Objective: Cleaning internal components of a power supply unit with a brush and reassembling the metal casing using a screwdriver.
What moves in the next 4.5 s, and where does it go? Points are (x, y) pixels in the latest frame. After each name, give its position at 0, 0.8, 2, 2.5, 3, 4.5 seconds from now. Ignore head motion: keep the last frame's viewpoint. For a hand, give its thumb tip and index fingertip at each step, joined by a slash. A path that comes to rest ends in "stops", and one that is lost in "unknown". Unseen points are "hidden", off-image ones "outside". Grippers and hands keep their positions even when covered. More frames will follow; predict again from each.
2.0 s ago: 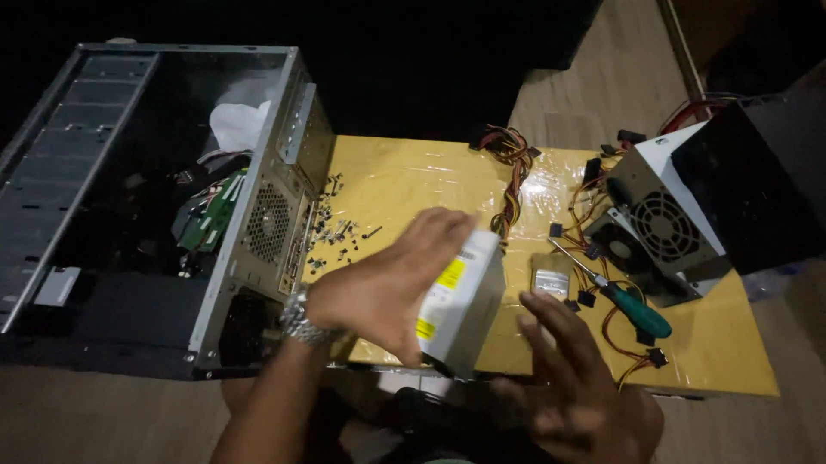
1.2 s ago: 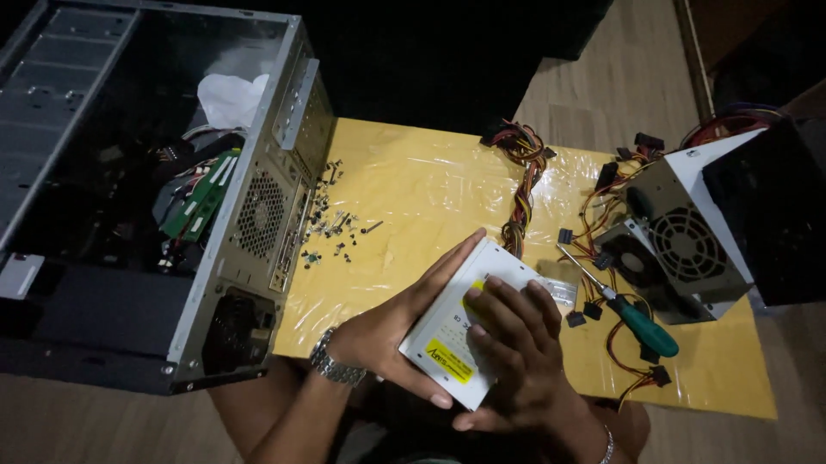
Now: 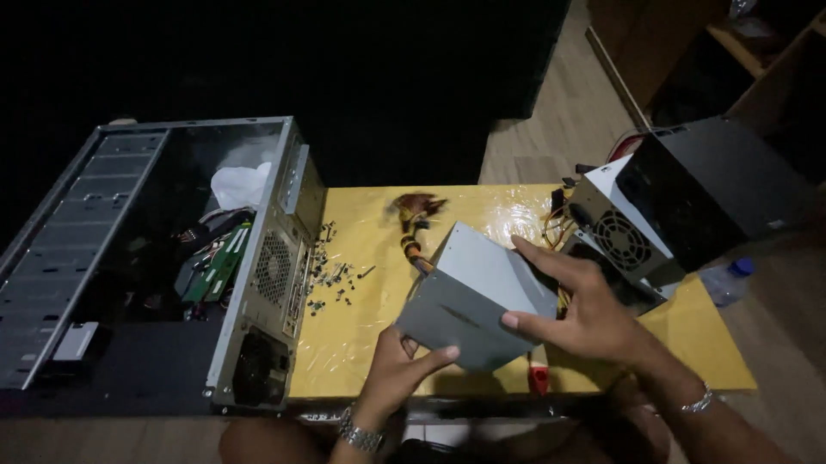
light grey power supply unit with cable bundle: (478, 296) (473, 296) (475, 295) (475, 296) (483, 299) (445, 302)
left hand: (458, 347)/(445, 320) (458, 342)/(414, 252) (458, 341)/(436, 264) (462, 340)/(448, 270) (459, 343)/(428, 257) (459, 346)/(442, 291)
right hand: (508, 321)/(514, 234) (496, 343)/(474, 271) (480, 324)/(471, 293) (478, 330)/(471, 296) (508, 335)/(506, 246) (505, 312)/(507, 323)

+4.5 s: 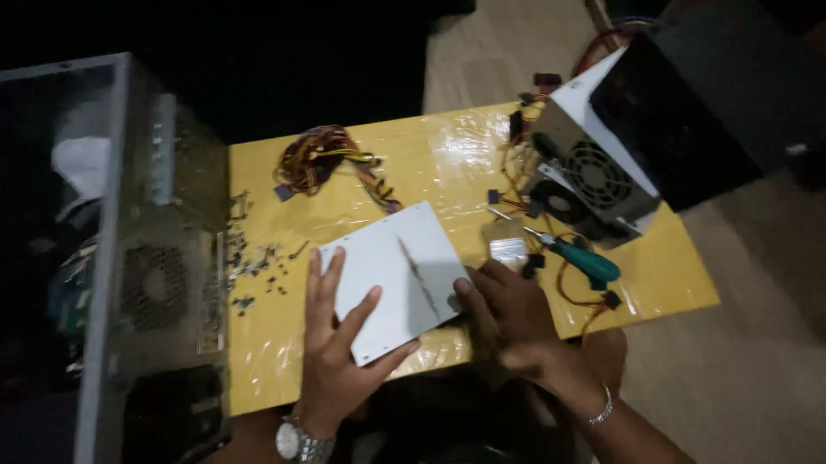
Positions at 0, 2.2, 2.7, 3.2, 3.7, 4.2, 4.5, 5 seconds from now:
light grey power supply unit with cable bundle: (394, 284) (402, 268) stops
green-handled screwdriver: (563, 250) hidden hidden (663, 297) (643, 432) outside (596, 386) (566, 339)
left hand: (416, 339)/(384, 286) (274, 288)/(269, 276) (276, 265)/(273, 269) (309, 316)/(303, 312) (395, 335)/(380, 313) (408, 346)/(391, 325) (411, 351)/(402, 344) (425, 349)/(408, 332)

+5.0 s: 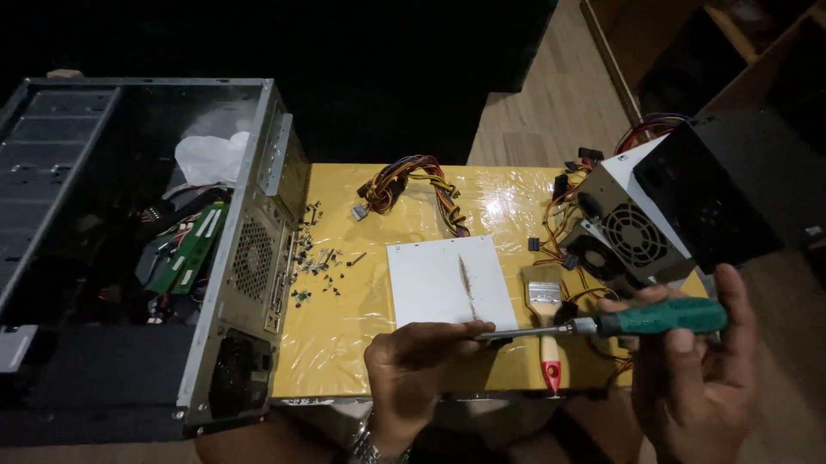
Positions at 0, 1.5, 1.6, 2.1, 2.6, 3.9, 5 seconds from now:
green-handled screwdriver: (619, 324) (607, 310) (603, 325) (569, 294) (570, 293) (552, 297) (562, 291)
small metal screw: (479, 336) (501, 322) (503, 325) (488, 317) stops
left hand: (475, 351)/(463, 333) (481, 334)/(485, 305) stops
right hand: (681, 331)/(715, 271) (646, 319)/(706, 267) (644, 338)/(704, 283) (616, 306)/(644, 248) (600, 290)/(631, 229) (575, 305)/(607, 240) (581, 293)/(609, 229)

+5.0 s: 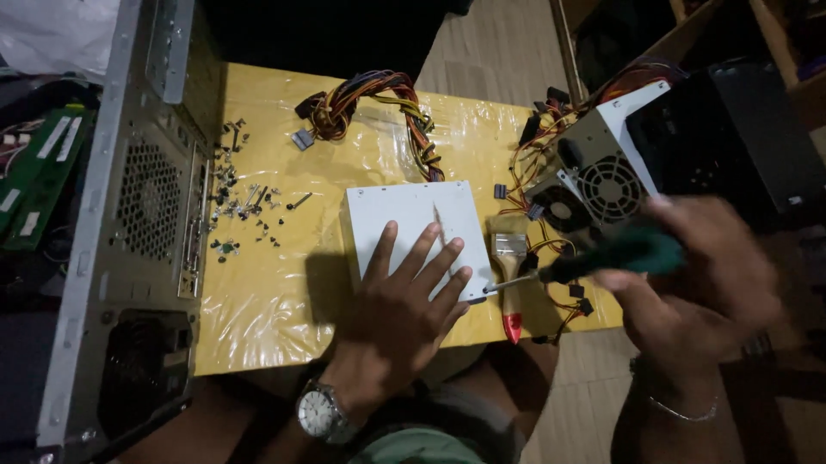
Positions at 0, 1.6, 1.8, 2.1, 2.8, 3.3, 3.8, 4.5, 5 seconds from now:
green-handled screwdriver: (581, 264) hidden (577, 264) (573, 260) (578, 262) (588, 272) (593, 267) (673, 303) (643, 310)
small metal screw: hidden hidden hidden hidden hidden hidden (344, 242) (384, 274) (408, 283)
left hand: (460, 304)/(467, 271) (274, 262)/(261, 243) (273, 262)/(258, 243) (270, 254)/(257, 235) (253, 200)/(254, 203) (263, 198)/(261, 197) (347, 257)/(336, 231) (377, 271)/(374, 277) (399, 293)/(408, 286)

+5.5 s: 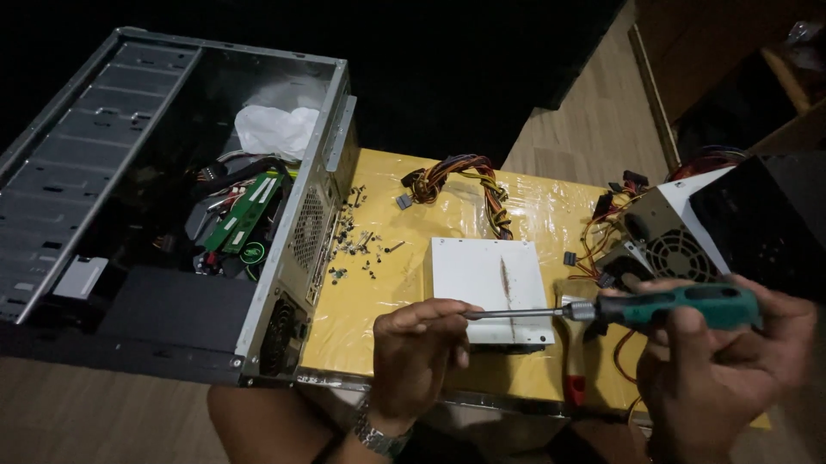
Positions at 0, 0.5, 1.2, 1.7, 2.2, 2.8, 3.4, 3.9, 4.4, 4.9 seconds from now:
green-handled screwdriver: (626, 309) (614, 290) (518, 192) (490, 187) (444, 185) (444, 185) (449, 185) (454, 162) (452, 161) (456, 167)
small metal screw: (467, 314) (463, 300) (442, 239) (433, 239) (428, 239) (426, 240) (430, 240) stops
left hand: (460, 317)/(471, 316) (449, 303)/(444, 275) (445, 264)/(427, 237) (440, 265)/(427, 237) (441, 266)/(426, 238) (442, 265)/(429, 231) (466, 234)/(448, 193) (462, 179)/(461, 155) (461, 177)/(457, 149) (455, 179)/(447, 155)
right hand: (684, 305)/(736, 289) (671, 284)/(724, 262) (540, 172)/(572, 144) (498, 174)/(527, 134) (437, 171)/(444, 117) (431, 168)/(443, 123) (436, 163)/(443, 109) (444, 147)/(443, 97) (451, 142)/(447, 92) (458, 152)/(457, 97)

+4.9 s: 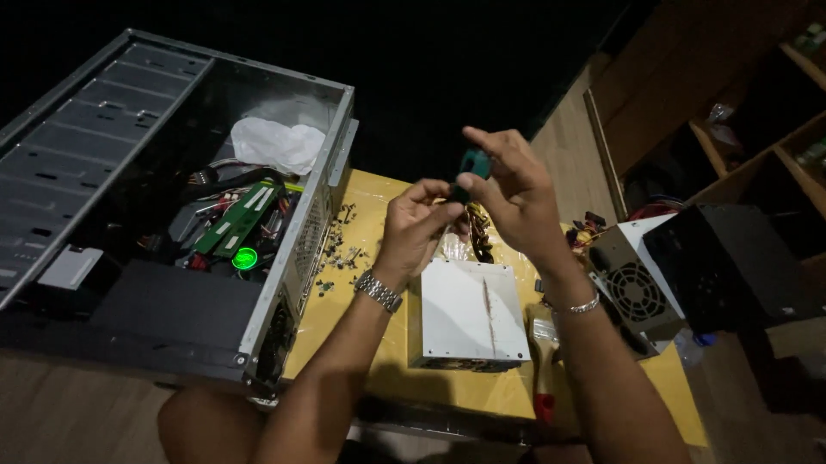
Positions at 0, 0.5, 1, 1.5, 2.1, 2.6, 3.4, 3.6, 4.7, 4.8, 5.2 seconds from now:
green-handled screwdriver: (461, 193) (463, 201) (462, 198) (456, 210) (459, 210) (464, 215) (484, 299) stops
left hand: (457, 204)/(450, 183) (454, 213)/(453, 188) (443, 225)/(448, 220) (342, 336)/(341, 321) (352, 325)/(331, 313) (348, 320)/(325, 303) (359, 314)/(341, 300) (354, 309)/(342, 295) (345, 309)/(351, 295) (341, 309)/(350, 293) (343, 321)/(349, 281)
right hand: (466, 180)/(470, 133) (451, 183)/(470, 131) (453, 177)/(472, 133) (453, 184)/(472, 153) (447, 185)/(475, 165) (452, 186)/(482, 199) (472, 324)/(468, 303) (456, 346)/(456, 313) (448, 343)/(460, 316) (451, 338)/(460, 317) (454, 334)/(460, 317)

